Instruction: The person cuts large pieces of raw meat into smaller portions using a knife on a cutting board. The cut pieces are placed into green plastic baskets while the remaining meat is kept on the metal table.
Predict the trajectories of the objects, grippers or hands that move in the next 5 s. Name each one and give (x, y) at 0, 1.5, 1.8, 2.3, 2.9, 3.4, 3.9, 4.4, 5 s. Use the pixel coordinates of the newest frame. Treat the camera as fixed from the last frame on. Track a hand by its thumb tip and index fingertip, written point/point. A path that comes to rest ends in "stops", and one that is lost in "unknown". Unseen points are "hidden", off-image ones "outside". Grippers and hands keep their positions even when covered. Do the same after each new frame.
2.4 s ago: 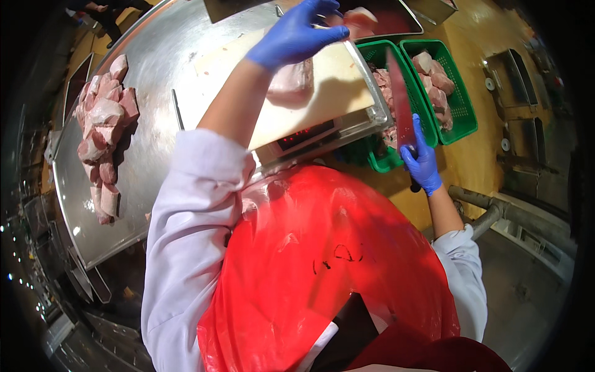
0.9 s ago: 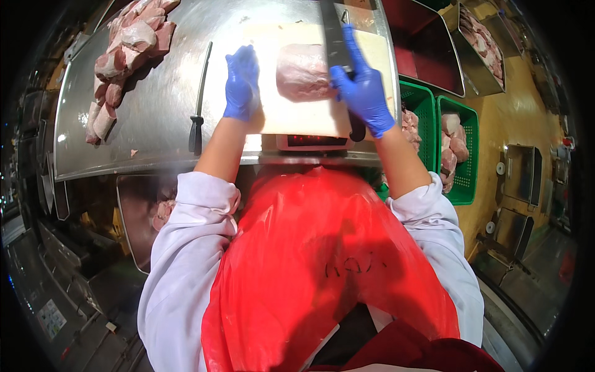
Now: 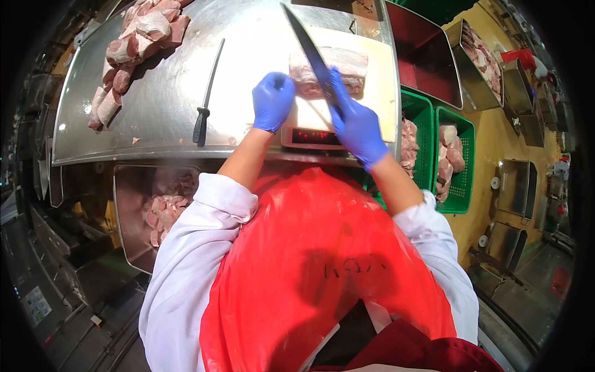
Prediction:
large knife with black handle: (318, 67) (367, 144) (386, 152) (359, 51) (352, 65) (308, 54) (317, 79) (352, 127) (360, 83)
block of raw pork with white fat cap: (330, 72) (332, 76) (332, 76) (322, 74) (335, 73) (346, 73) (341, 75) (341, 75) (326, 72)
small pork trimming: hidden hidden hidden hidden hidden hidden (303, 78) (272, 67) hidden
left hand: (289, 79)/(287, 80) (253, 62)/(251, 62) (369, 53)/(360, 31) (301, 59)/(303, 58) (305, 68)/(300, 66) (300, 72)/(298, 74) (293, 74)/(292, 75) (246, 56)/(247, 56) (317, 40)/(310, 35)
right hand: (334, 109)/(334, 72) (393, 181)/(384, 148) (387, 187)/(400, 158) (351, 62)/(352, 56) (342, 87)/(349, 74) (323, 91)/(320, 56) (341, 113)/(327, 78) (382, 172)/(368, 136) (344, 98)/(375, 75)

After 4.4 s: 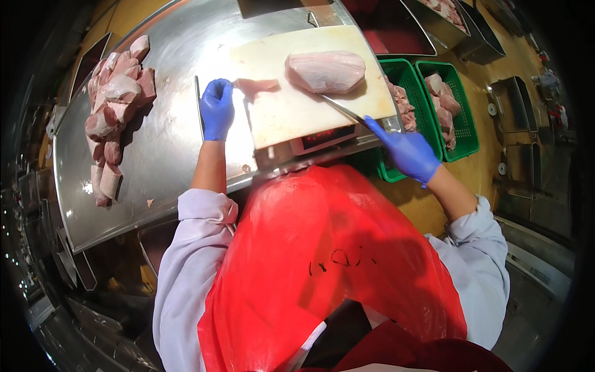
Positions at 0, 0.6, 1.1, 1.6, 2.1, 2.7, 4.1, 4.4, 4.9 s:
large knife with black handle: (353, 115) (346, 72) (312, 73) (362, 145) (350, 65) (318, 80) (348, 110) (376, 115) (416, 124)
block of raw pork with white fat cap: (325, 72) (311, 73) (337, 68) (337, 69) (327, 75) (339, 67) (333, 78) stops
thin pork slice: hidden hidden hidden hidden hidden hidden (310, 109) (300, 112) (175, 234)
left hand: (229, 85)/(229, 84) (289, 46)/(279, 43) (266, 72)/(260, 71) (313, 84)/(290, 81) (300, 86)/(291, 88) (308, 91)/(305, 93) (295, 106)/(289, 107) (280, 115)/(275, 115) (162, 231)/(160, 231)
right hand: (395, 147)/(371, 118) (337, 92)/(355, 59) (336, 113)/(328, 80) (390, 179)/(382, 146) (355, 91)/(359, 56) (331, 100)/(326, 70) (397, 137)/(363, 111) (425, 133)/(393, 117) (424, 146)/(424, 117)

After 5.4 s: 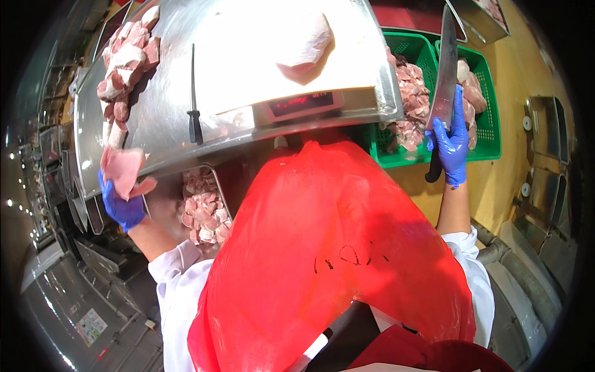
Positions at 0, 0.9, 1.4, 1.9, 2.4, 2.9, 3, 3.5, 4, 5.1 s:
large knife with black handle: (444, 84) (458, 87) (472, 124) (468, 108) (451, 102) (401, 58) (363, 41) (305, 50) (365, 115) (298, 44)
block of raw pork with white fat cap: (302, 44) (302, 44) (302, 44) (302, 44) (312, 32) (310, 46) (310, 42) (310, 41) (310, 42) (297, 37)
thin pork slice: (124, 170) (183, 90) outside hidden hidden hidden hidden hidden hidden hidden
left hand: (106, 175)/(108, 157) (163, 87)/(168, 69) outside (252, 8)/outside (324, 39)/(292, 9) (253, 25)/(248, 12) (280, 21)/(285, 13) (215, 45)/(210, 36) (291, 72)/(292, 62) (281, 54)/(282, 49)
right hand: (435, 121)/(455, 89) (448, 114)/(466, 88) (457, 141)/(479, 123) (453, 126)/(475, 107) (436, 122)/(461, 102) (387, 94)/(397, 72) (350, 68)/(358, 45) (326, 84)/(321, 45) (367, 156)/(378, 117) (301, 71)/(312, 37)

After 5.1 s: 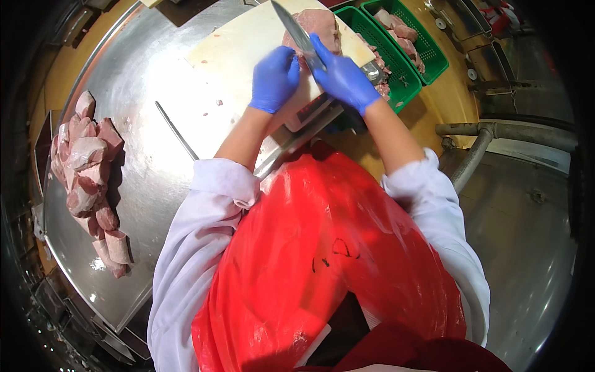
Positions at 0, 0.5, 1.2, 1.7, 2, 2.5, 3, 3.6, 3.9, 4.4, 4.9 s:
large knife with black handle: (305, 45) (328, 57) (353, 63) (413, 68) (389, 62) (330, 66) (379, 82) (325, 79) (406, 92) (437, 97) (453, 112)
block of raw pork with white fat cap: (315, 35) (323, 35) (323, 35) (318, 40) (328, 40) (327, 40) (331, 39) (326, 42) (326, 42) (340, 35) (361, 27)
small pork trimming: hidden hidden hidden hidden hidden hidden hidden (286, 61) (226, 34) hidden hidden
left hand: (293, 58)/(292, 53) (263, 47)/(262, 43) outside (300, 45)/(315, 23) (318, 46)/(277, 34) (226, 48)/(199, 43) (316, 54)/(301, 49) (272, 53)/(268, 55) (224, 32)/(224, 32) (349, 57)/(333, 19) (355, 11)/(351, 7)
right hand: (319, 67)/(315, 35) (343, 90)/(339, 50) (373, 92)/(356, 57) (418, 95)/(417, 68) (395, 88)/(393, 60) (347, 99)/(345, 64) (383, 115)/(388, 82) (367, 117)/(344, 82) (421, 133)/(421, 89) (430, 123)/(446, 99) (447, 132)/(460, 115)

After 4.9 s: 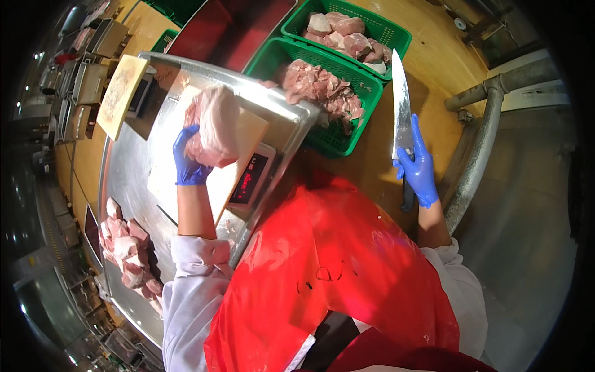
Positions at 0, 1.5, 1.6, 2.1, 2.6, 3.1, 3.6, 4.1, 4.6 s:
large knife with black handle: (403, 119) (209, 112) (198, 127) (240, 127) (295, 90) (282, 93) (196, 142) (208, 185) (210, 193)
oblong pork loin piece: hidden (132, 278) (137, 276) (155, 249) (216, 152) (209, 161) (201, 168) (200, 173) (190, 171)
left hand: (193, 124)/(204, 104) (133, 257)/(127, 273) (131, 265)/(143, 283) (150, 257)/(148, 247) (226, 168)/(204, 135) (200, 189)/(174, 191) (202, 187)/(203, 189) (205, 193)/(206, 195) (208, 196)/(209, 200)
right hand: (401, 150)/(414, 117) (229, 145)/(216, 105) (217, 162)/(206, 121) (256, 157)/(242, 118) (308, 129)/(305, 85) (298, 128)/(292, 100) (219, 158)/(202, 135) (248, 171)/(211, 177) (241, 173)/(211, 184)

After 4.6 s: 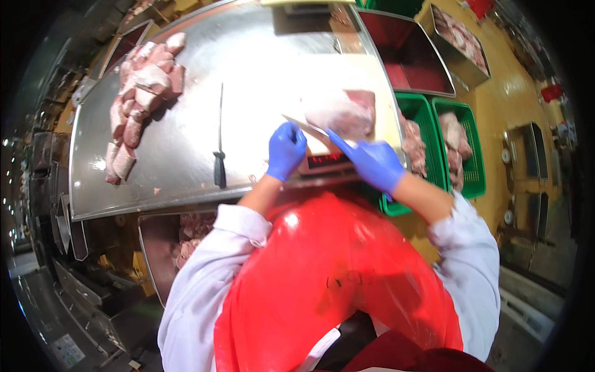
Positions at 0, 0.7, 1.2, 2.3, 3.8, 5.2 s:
large knife with black handle: (319, 133) (378, 108) (398, 114) (423, 181) (325, 87) (327, 164)
left hand: (301, 130)/(297, 133) (299, 108)/(296, 101) (289, 105)/(289, 84) (301, 69)/(277, 50) (235, 63)/(225, 43) (301, 103)/(299, 99)
right hand: (355, 152)/(332, 130) (366, 141)/(387, 112) (393, 145)/(414, 115) (422, 203)/(429, 177) (331, 130)/(339, 92) (329, 205)/(341, 162)

